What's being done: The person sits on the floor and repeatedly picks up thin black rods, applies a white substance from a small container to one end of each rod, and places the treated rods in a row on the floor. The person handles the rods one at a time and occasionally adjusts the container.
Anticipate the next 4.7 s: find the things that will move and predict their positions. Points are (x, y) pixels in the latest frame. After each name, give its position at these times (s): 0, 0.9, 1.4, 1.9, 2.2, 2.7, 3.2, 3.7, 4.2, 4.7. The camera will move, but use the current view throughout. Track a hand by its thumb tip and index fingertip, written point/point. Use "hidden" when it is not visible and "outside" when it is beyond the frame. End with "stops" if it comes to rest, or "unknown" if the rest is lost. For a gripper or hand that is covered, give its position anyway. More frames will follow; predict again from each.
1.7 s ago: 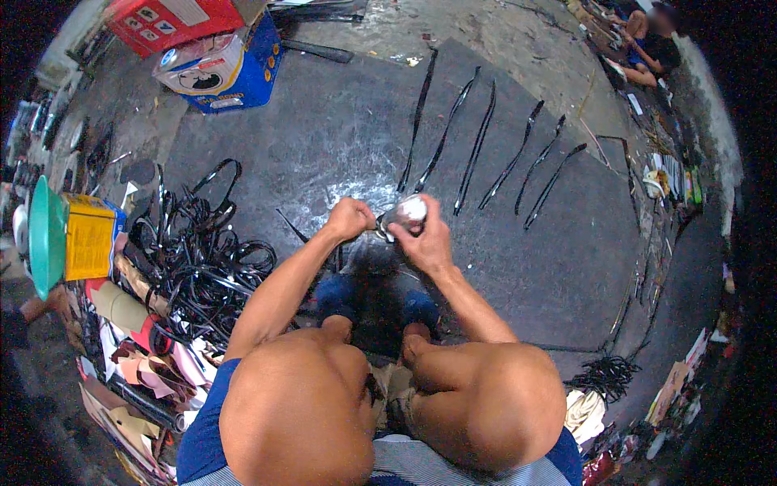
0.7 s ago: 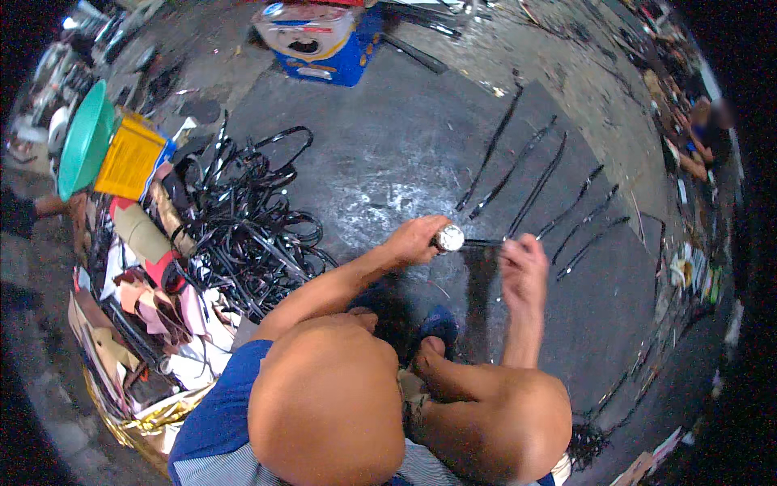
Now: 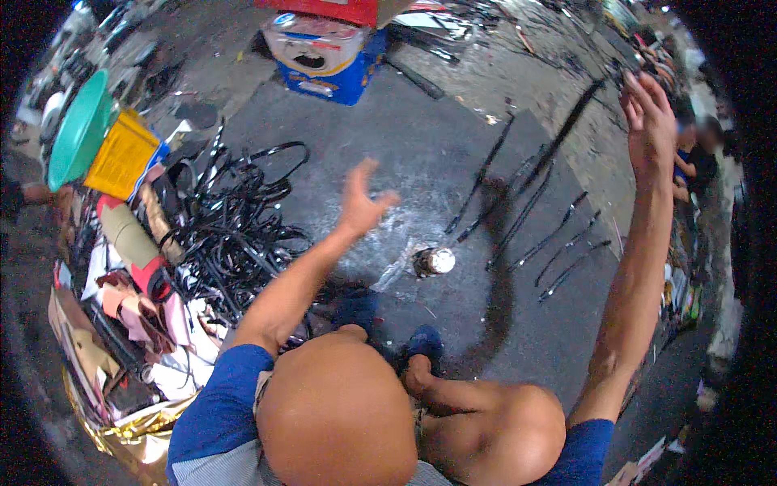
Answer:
small white-stained bottle: (436, 261) (436, 261) (436, 261) (437, 256) (452, 249) (484, 261) (431, 257) (437, 258) (438, 257) (430, 260)
thin black strip: (556, 143) (429, 164) stops
thin black strip: hidden (342, 287) (372, 303) (379, 247) (383, 270) (400, 260) (410, 260) (369, 262) (551, 302) (656, 266)
left hand: (394, 199)/(372, 164) (323, 283)/(313, 280) (346, 291)/(350, 266) (375, 252)/(380, 245) (399, 263)/(407, 251) (408, 261)/(408, 258) (421, 266)/(430, 243) (431, 269)/(437, 246) (428, 271)/(437, 244) (262, 156)/(245, 143)
right hand: (634, 80)/(636, 73) (366, 300)/(358, 298) (383, 312)/(388, 314) (422, 265)/(444, 250) (441, 250)/(462, 242) (470, 259)/(492, 260) (423, 270)/(446, 250) (440, 263)/(443, 259) (651, 338)/(652, 313) (708, 276)/(710, 283)

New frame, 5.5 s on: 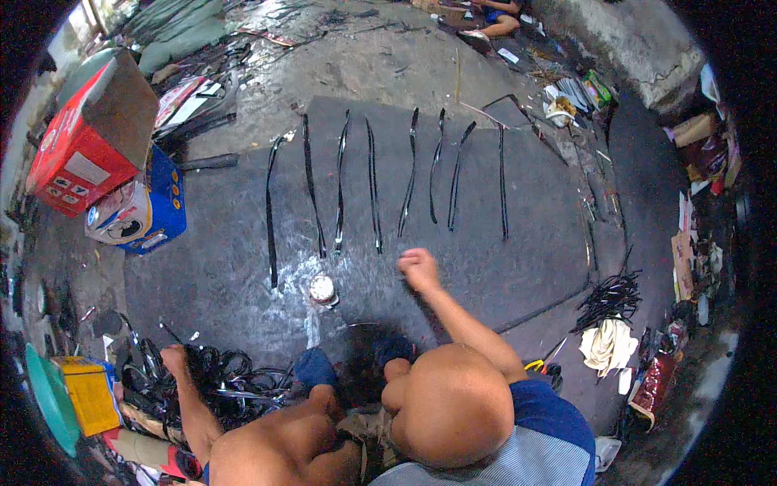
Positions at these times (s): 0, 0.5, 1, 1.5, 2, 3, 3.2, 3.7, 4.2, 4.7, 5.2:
small white-stained bottle: (323, 290) (322, 283) (352, 255) (351, 270) (326, 274) (310, 296) (312, 295) (317, 290) (317, 290) (317, 290) (315, 274)
thin black strip: (174, 338) (131, 397) (299, 319) (300, 338) (295, 318) (341, 288) (368, 280) (451, 193) (520, 122) (481, 181) (481, 181)
thin black strip: hidden hidden hidden hidden hidden hidden hidden hidden (274, 328) (258, 322) (288, 331)
left hand: (172, 344)/(171, 351) (142, 389)/(143, 394) (307, 314)/(306, 300) (303, 344)/(312, 314) (307, 302)/(306, 300) (327, 301)/(313, 280) (326, 301)/(313, 280) (321, 314)/(298, 285) (282, 333)/(276, 333) (260, 321)/(256, 315) (294, 310)/(292, 294)
right hand: (401, 263)/(407, 252) (319, 299)/(327, 271) (344, 263)/(371, 232) (345, 281)/(365, 249) (323, 289)/(339, 250) (403, 253)/(407, 245) (470, 237)/(461, 220) (537, 94)/(532, 82) (532, 146)/(534, 152) (400, 268)/(406, 251) (320, 279)/(330, 259)

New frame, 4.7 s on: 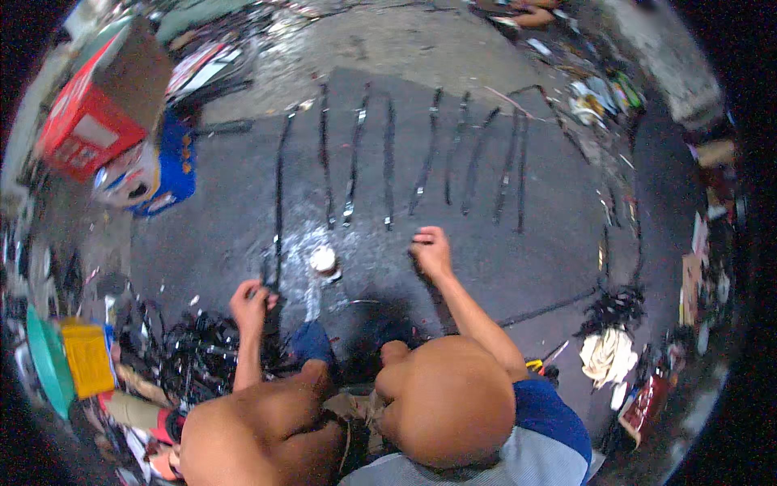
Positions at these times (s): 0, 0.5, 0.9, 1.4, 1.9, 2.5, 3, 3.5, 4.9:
small white-stained bottle: (324, 262) (323, 246) (336, 238) (326, 257) (322, 263) (326, 262) (325, 262) (321, 266) (345, 250)
thin black strip: (262, 289) (295, 301) (286, 302) (282, 302) (285, 304) (353, 253) (393, 166) (312, 34) (311, 161)
thin black strip: hidden hidden hidden hidden hidden hidden hidden (189, 334) (268, 325)
left hand: (265, 289)/(261, 282) (301, 280)/(300, 264) (308, 300)/(316, 280) (318, 274)/(317, 271) (336, 272)/(325, 245) (336, 272)/(331, 245) (333, 277)/(318, 241) (195, 336)/(186, 335) (274, 321)/(264, 317)
right hand: (413, 249)/(420, 233) (330, 252)/(341, 232) (340, 243)/(357, 228) (334, 267)/(348, 242) (356, 264)/(356, 248) (399, 219)/(411, 217) (502, 36)/(474, 14) outside (340, 260)/(357, 233)

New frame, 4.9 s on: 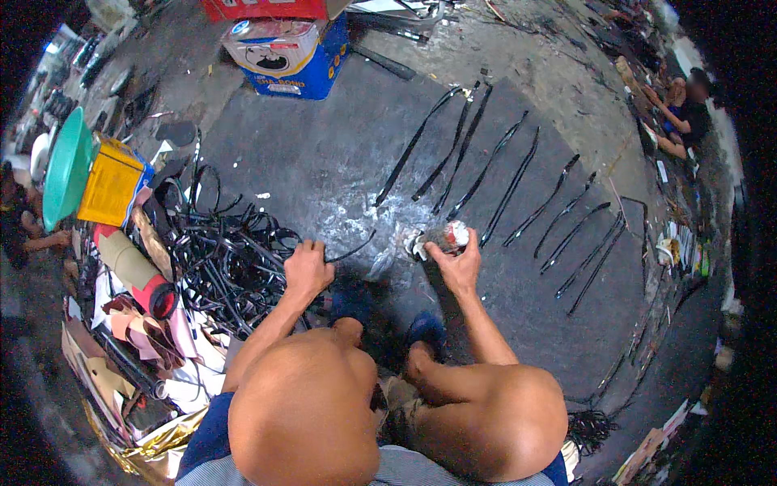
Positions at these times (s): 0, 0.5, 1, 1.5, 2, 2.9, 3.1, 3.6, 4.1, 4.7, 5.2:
small white-stained bottle: (442, 239) (454, 240) (426, 238) (470, 236) (419, 240) (427, 240) (433, 240) (427, 240) (427, 241) (427, 241) (439, 229)
thin black strip: (318, 260) (327, 251) (353, 271) (354, 256) (395, 251) (461, 241) (526, 239) (489, 76) (327, 126) stops
thin black strip: hidden hidden hidden hidden hidden hidden hidden hidden (216, 219) (243, 201) (340, 251)
left hand: (326, 260)/(318, 251) (368, 247)/(369, 235) (381, 264)/(395, 251) (397, 243)/(398, 240) (414, 252)/(422, 222) (414, 253)/(425, 226) (420, 253)/(432, 226) (261, 194)/(253, 178) (220, 221)/(217, 216) (242, 205)/(241, 201) (382, 252)/(392, 241)
right hand: (427, 244)/(454, 230) (447, 238)/(472, 231) (414, 242)/(451, 218) (460, 235)/(492, 223) (415, 254)/(437, 221) (542, 242)/(554, 229) (647, 231)/(641, 192) outside (349, 202)/(310, 169) (416, 261)/(433, 224) (427, 234)/(455, 219)

